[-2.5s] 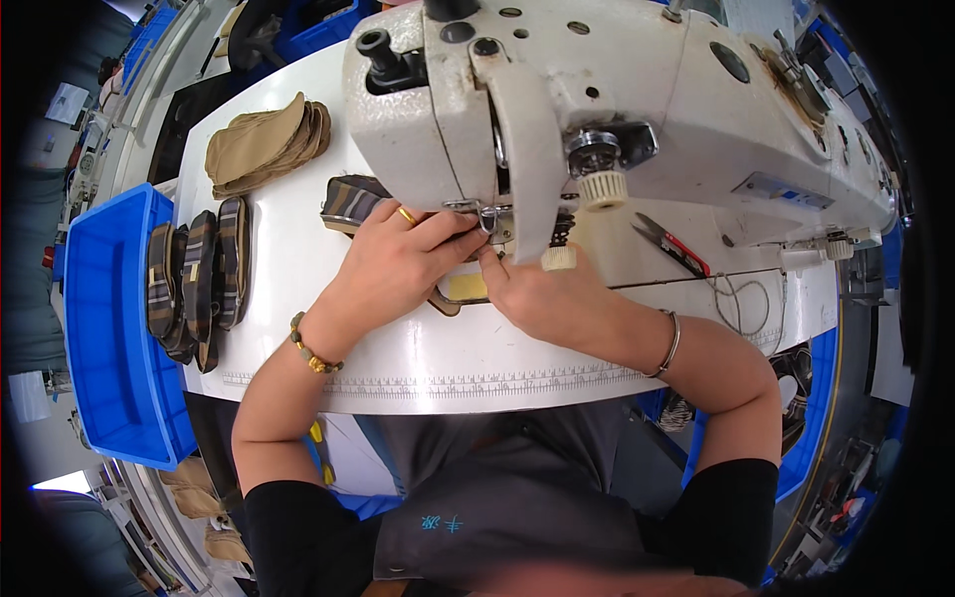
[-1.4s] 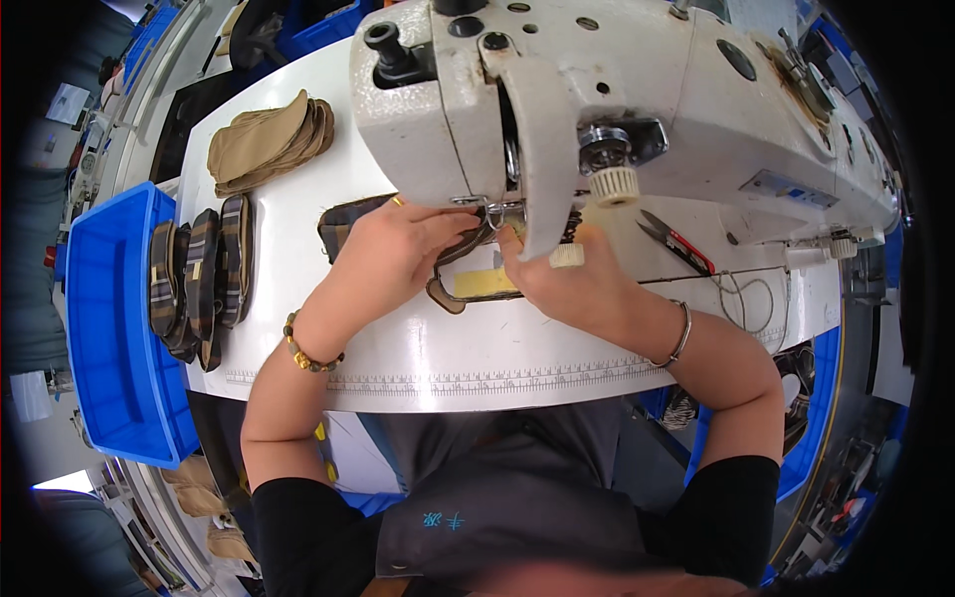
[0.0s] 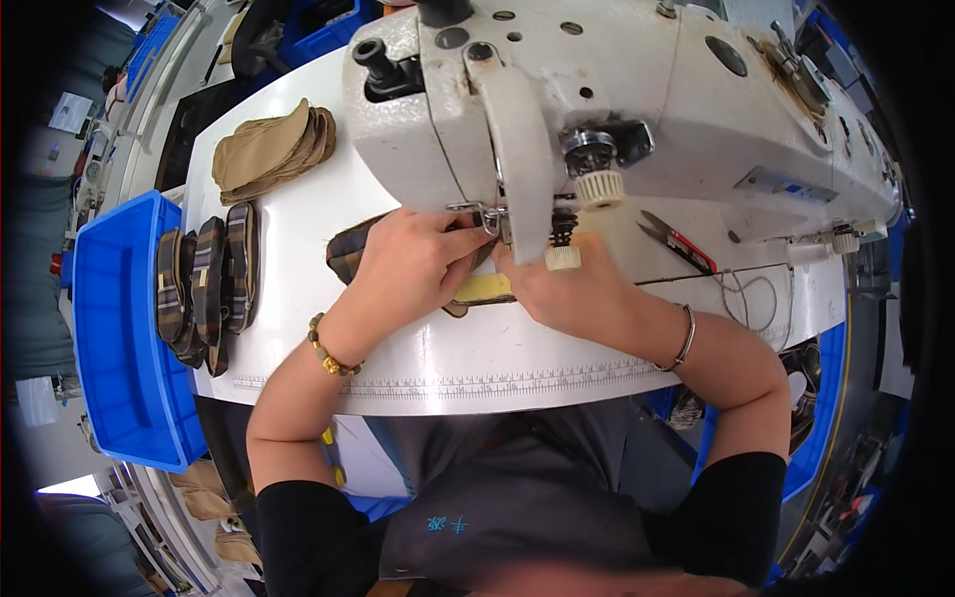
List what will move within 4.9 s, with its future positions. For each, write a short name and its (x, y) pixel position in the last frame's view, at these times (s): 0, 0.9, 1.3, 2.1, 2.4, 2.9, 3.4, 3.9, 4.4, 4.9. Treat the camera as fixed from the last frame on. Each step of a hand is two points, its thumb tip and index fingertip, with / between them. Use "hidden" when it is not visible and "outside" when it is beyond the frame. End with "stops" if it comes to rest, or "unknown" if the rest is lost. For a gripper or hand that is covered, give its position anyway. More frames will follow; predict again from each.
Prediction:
plaid zip pouch with tan lining: (403, 246) (425, 289) (425, 294) (450, 308) (450, 302) (456, 306) (459, 306) (449, 293) (471, 298) (467, 301)
left hand: (466, 252)/(483, 238) (458, 251)/(475, 235) (458, 254)/(473, 238) (476, 263)/(490, 237) (455, 246)/(475, 233) (457, 268)/(493, 241) (455, 258)/(493, 231) (422, 258)/(404, 273) (467, 279)/(494, 252) (459, 290)/(485, 262)
right hand: (529, 271)/(515, 254) (525, 274)/(529, 271) (524, 274)/(529, 272) (534, 286)/(540, 282) (526, 279)/(523, 268) (514, 302)/(503, 286) (516, 296)/(512, 283) (514, 307)/(506, 286) (517, 321)/(521, 308) (505, 333)/(510, 316)

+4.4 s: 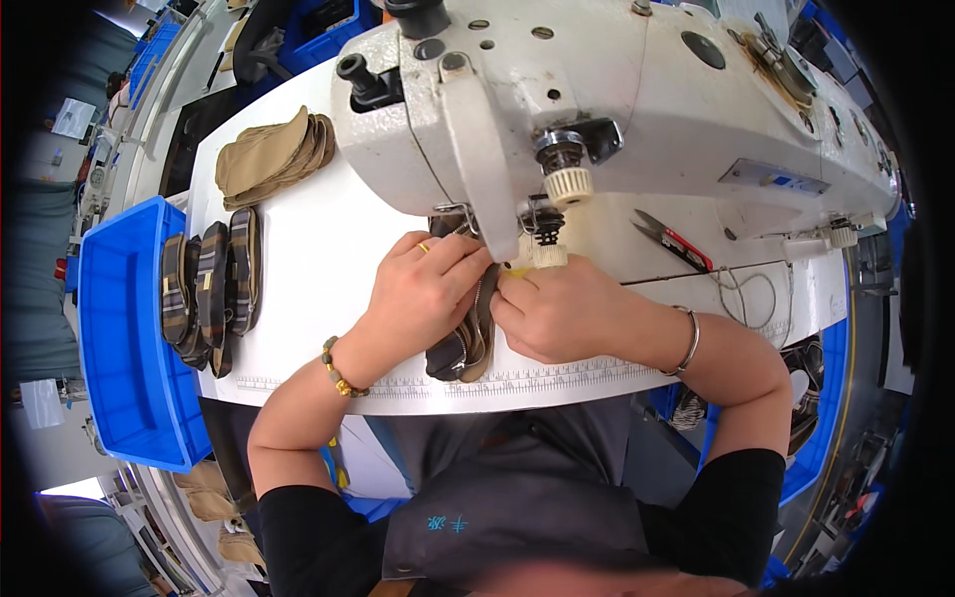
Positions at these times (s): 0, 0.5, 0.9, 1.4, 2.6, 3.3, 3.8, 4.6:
plaid zip pouch with tan lining: (467, 298) (463, 301) (477, 301) (468, 279) (452, 242) (449, 238) (445, 236) (459, 214)
left hand: (462, 279)/(488, 253) (455, 291)/(480, 263) (472, 304)/(500, 276) (474, 293)/(493, 267) (450, 300)/(479, 272) (471, 299)/(465, 289) (476, 294)/(489, 282) (477, 254)/(484, 238)
right hand: (512, 320)/(516, 308) (500, 333)/(505, 315) (514, 342)/(517, 318) (517, 334)/(515, 310) (513, 308)/(512, 292) (513, 328)/(513, 313) (515, 329)/(512, 313) (520, 289)/(513, 272)

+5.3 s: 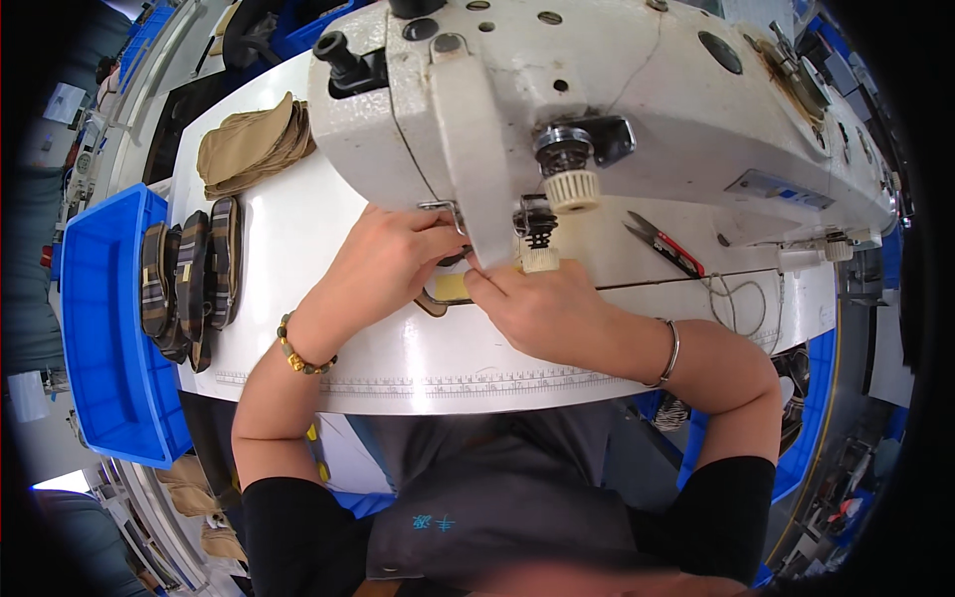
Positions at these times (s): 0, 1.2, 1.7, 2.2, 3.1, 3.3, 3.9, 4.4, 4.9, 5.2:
plaid zip pouch with tan lining: (440, 224) (434, 216) (395, 210) (386, 216) (391, 215) (390, 216) (384, 221) (386, 226) (387, 224) (375, 222)
left hand: (433, 261)/(461, 242) (443, 254)/(462, 236) (444, 259)/(459, 235) (434, 260)/(450, 242) (437, 259)/(452, 238) (437, 252)/(452, 232) (442, 248)/(455, 228) (445, 259)/(461, 235) (441, 240)/(452, 222) (434, 238)/(446, 222)
right hand: (492, 298)/(490, 287) (501, 291)/(476, 260) (501, 285)/(485, 268) (521, 257)/(524, 252) (515, 266)/(496, 240) (513, 267)/(508, 256) (504, 259)/(490, 243) (517, 278)/(517, 272) (514, 284)/(520, 283) (511, 278)/(506, 264)

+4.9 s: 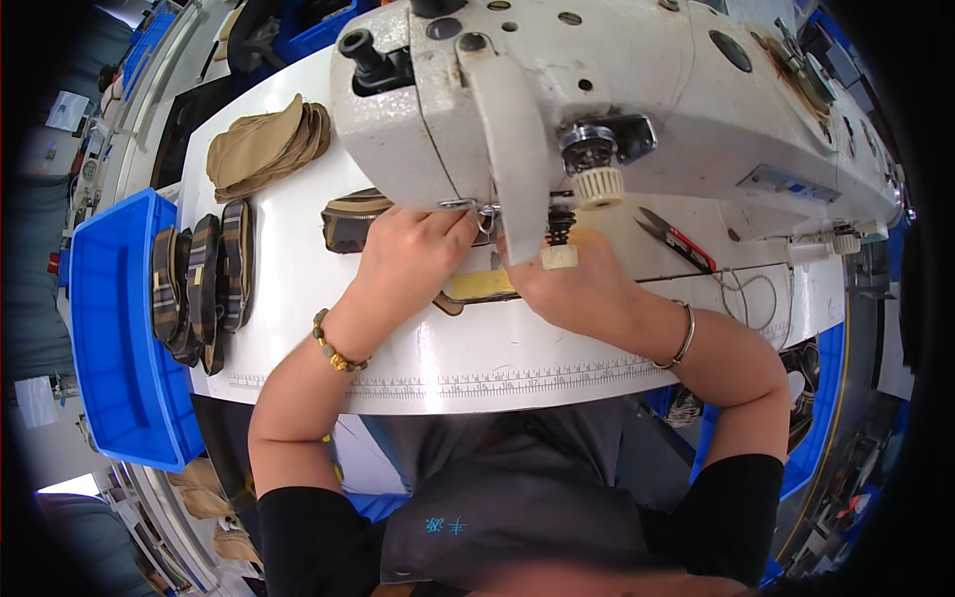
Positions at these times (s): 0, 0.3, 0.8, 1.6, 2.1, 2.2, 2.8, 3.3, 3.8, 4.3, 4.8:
plaid zip pouch with tan lining: (397, 224) (385, 223) (507, 335) (793, 423) hidden hidden hidden hidden hidden hidden hidden
tan oval lining piece: (257, 143) (257, 143) (257, 143) (244, 152) (398, 259) (399, 247) (440, 219) (444, 244) (403, 279) (395, 287) (395, 287)
plaid zip pouch with tan lining: (237, 264) (237, 264) (237, 264) (237, 264) (237, 264) (237, 264) (414, 293) (436, 394) (414, 384) (439, 409) (456, 426)
left hand: (451, 239)/(462, 221) (444, 237)/(456, 221) (519, 403)/(541, 391) (282, 137)/(281, 128) (387, 276)/(386, 254) (307, 263)/(298, 250) (353, 308)/(379, 321) (407, 406)/(405, 428) (357, 386)/(358, 412) (394, 428)/(378, 410) (414, 336)/(421, 361)
right hand: (525, 282)/(531, 281) (522, 276)/(517, 262) (606, 340)/(599, 334) (822, 402)/(833, 395) (495, 330)/(467, 275) (489, 326)/(463, 268) (471, 375)/(449, 304) (476, 387)/(453, 325) (483, 328)/(443, 310) (476, 424)/(457, 400) (495, 436)/(508, 410)

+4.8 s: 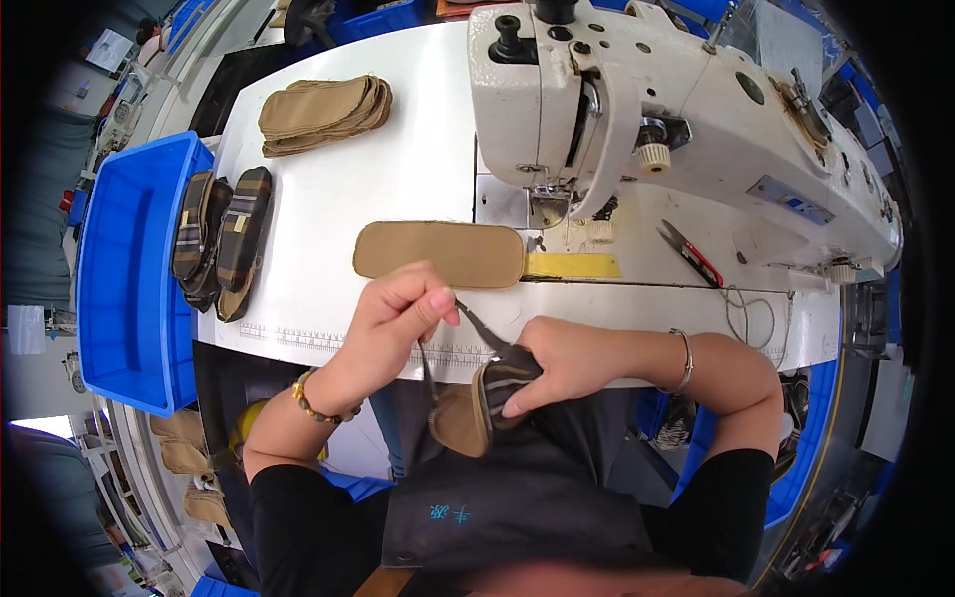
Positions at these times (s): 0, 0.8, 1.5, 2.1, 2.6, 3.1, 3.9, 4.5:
plaid zip pouch with tan lining: (480, 391) (468, 353) (471, 350) (469, 372) (440, 308) (437, 266) stops
left hand: (454, 299)/(453, 327) (487, 349)/(495, 327) (474, 343)/(487, 331) (450, 334)/(463, 346) (485, 259)/(483, 250) (507, 227)/(507, 223) stops
right hand: (510, 412)/(523, 391) (499, 347)/(519, 344) (506, 346)/(519, 351) (494, 385)/(510, 384) (526, 292)/(521, 264) (533, 304)/(523, 277) (536, 293)/(520, 269) (533, 302)/(526, 278)

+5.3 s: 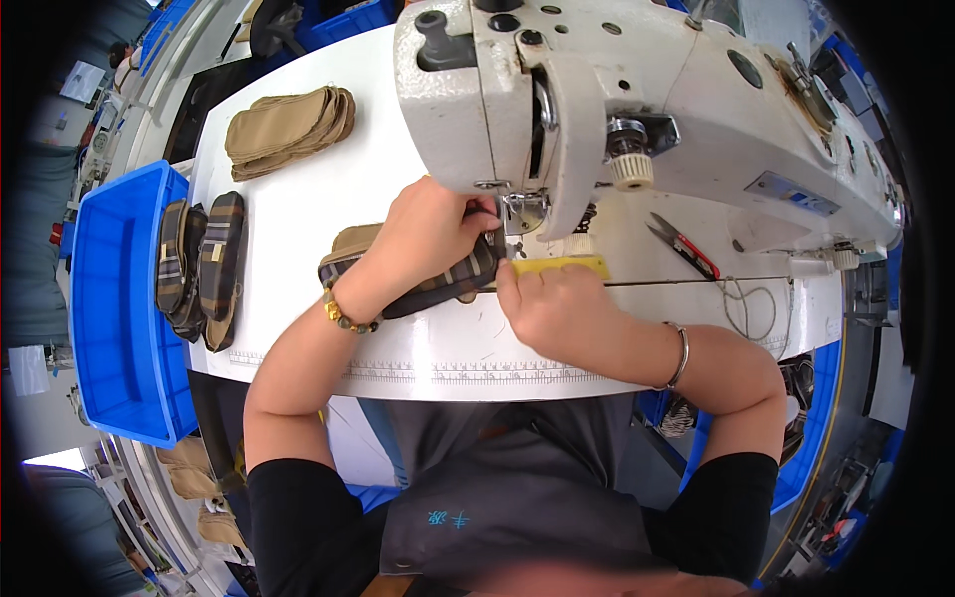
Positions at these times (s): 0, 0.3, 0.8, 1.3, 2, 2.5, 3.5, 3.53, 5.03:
tan oval lining piece: (410, 248) (411, 225) (416, 218) (416, 214) (411, 209) (411, 211) (411, 219) (411, 219) (426, 299)
plaid zip pouch with tan lining: (418, 278) (422, 251) (423, 244) (422, 241) (415, 231) (412, 233) (411, 241) (411, 244) (458, 296)
left hand: (486, 226)/(485, 215) (483, 179)/(495, 164) (482, 174)/(499, 156) (486, 173)/(501, 152) (482, 232)/(492, 208) (480, 228)/(490, 205) (484, 221)/(490, 185) (484, 220)/(489, 183) (487, 217)/(484, 190)
right hand: (526, 295)/(510, 262) (537, 264)/(518, 224) (538, 264)/(520, 222) (537, 264)/(521, 221) (526, 241)/(542, 239) (536, 251)/(519, 224) (542, 267)/(521, 228) (542, 266)/(520, 227) (519, 288)/(507, 258)

